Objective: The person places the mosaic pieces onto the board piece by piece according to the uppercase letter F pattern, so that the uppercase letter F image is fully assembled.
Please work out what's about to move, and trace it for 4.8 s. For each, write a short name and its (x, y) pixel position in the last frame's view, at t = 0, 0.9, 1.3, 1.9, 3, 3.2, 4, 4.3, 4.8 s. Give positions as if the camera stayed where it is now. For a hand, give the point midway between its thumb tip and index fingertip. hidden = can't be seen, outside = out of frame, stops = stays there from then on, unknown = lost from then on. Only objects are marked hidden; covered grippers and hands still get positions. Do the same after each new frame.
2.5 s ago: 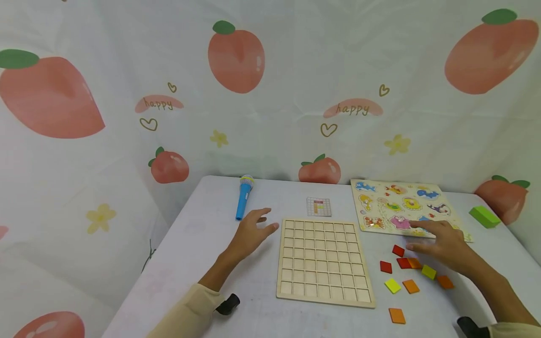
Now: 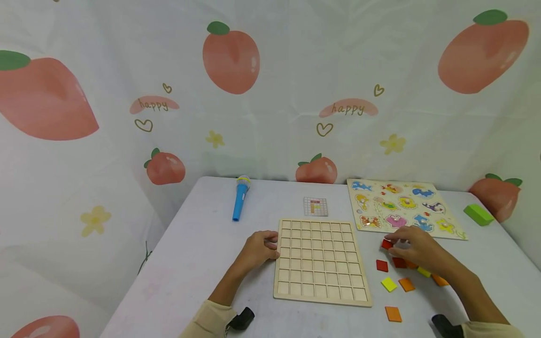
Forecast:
red square mosaic tile: (387, 244) (354, 237) (341, 235) (324, 232) (308, 231) stops
right hand: (386, 248) (352, 239) (340, 237) (322, 235) (305, 234) stops

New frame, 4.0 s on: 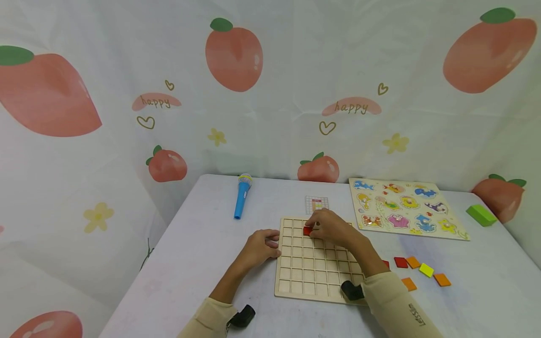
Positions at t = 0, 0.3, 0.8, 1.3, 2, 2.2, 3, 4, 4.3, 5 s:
red square mosaic tile: (386, 264) (386, 264) (386, 264) (386, 264) (386, 264) (386, 264) (386, 264) (383, 264) (382, 262) (369, 250)
right hand: (304, 233) (305, 234) (308, 231) (323, 231) (353, 240) (360, 244) (374, 261) (382, 269) (381, 265) (368, 254)

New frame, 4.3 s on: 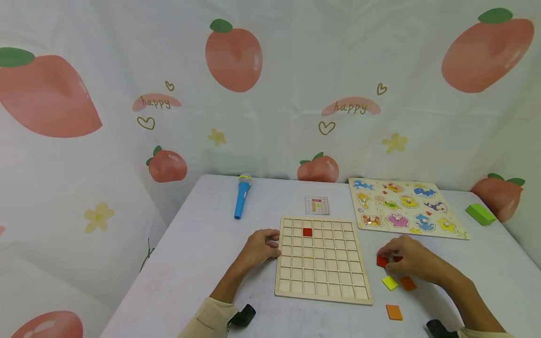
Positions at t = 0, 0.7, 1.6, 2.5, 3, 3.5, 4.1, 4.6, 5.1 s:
red square mosaic tile: (382, 261) (368, 249) (346, 238) (325, 232) (321, 232) stops
right hand: (381, 264) (367, 253) (343, 241) (322, 234) (319, 234) (317, 233) (315, 234) (316, 234) (330, 234)

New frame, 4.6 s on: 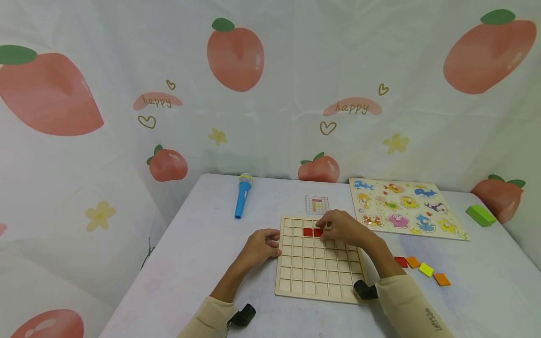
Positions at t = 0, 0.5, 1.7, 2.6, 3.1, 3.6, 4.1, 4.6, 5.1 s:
red square mosaic tile: (402, 262) (402, 262) (402, 262) (401, 263) (402, 263) (392, 256) (376, 248) (360, 242) (348, 238)
right hand: (316, 234) (330, 234) (381, 253) (398, 265) (400, 266) (391, 259) (374, 252) (357, 245) (345, 240)

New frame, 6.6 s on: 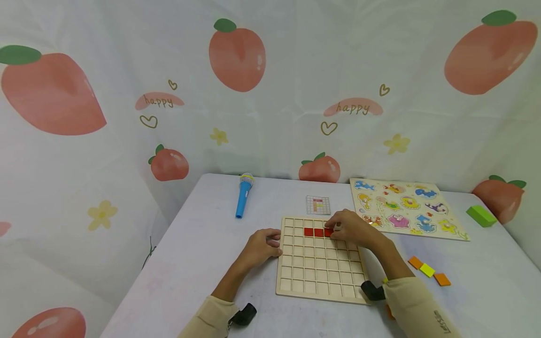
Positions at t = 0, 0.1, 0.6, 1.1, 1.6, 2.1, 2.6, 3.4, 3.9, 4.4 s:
right hand: (325, 234) (325, 234) (325, 234) (331, 234) (348, 239) (370, 246) (390, 254) (410, 262) stops

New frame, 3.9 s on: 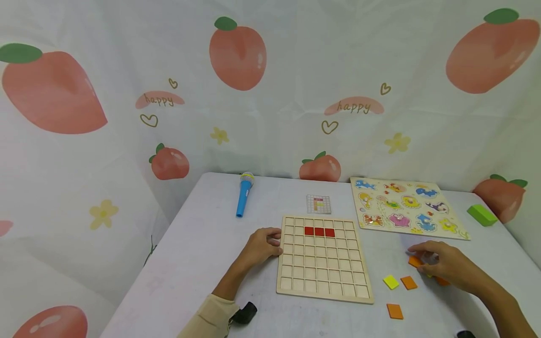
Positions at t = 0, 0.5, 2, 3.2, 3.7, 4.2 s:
orange square mosaic tile: (415, 261) (415, 261) (372, 246) (332, 237) (322, 236) (315, 236)
right hand: (412, 262) (413, 264) (370, 250) (329, 240) (317, 239) (311, 240)

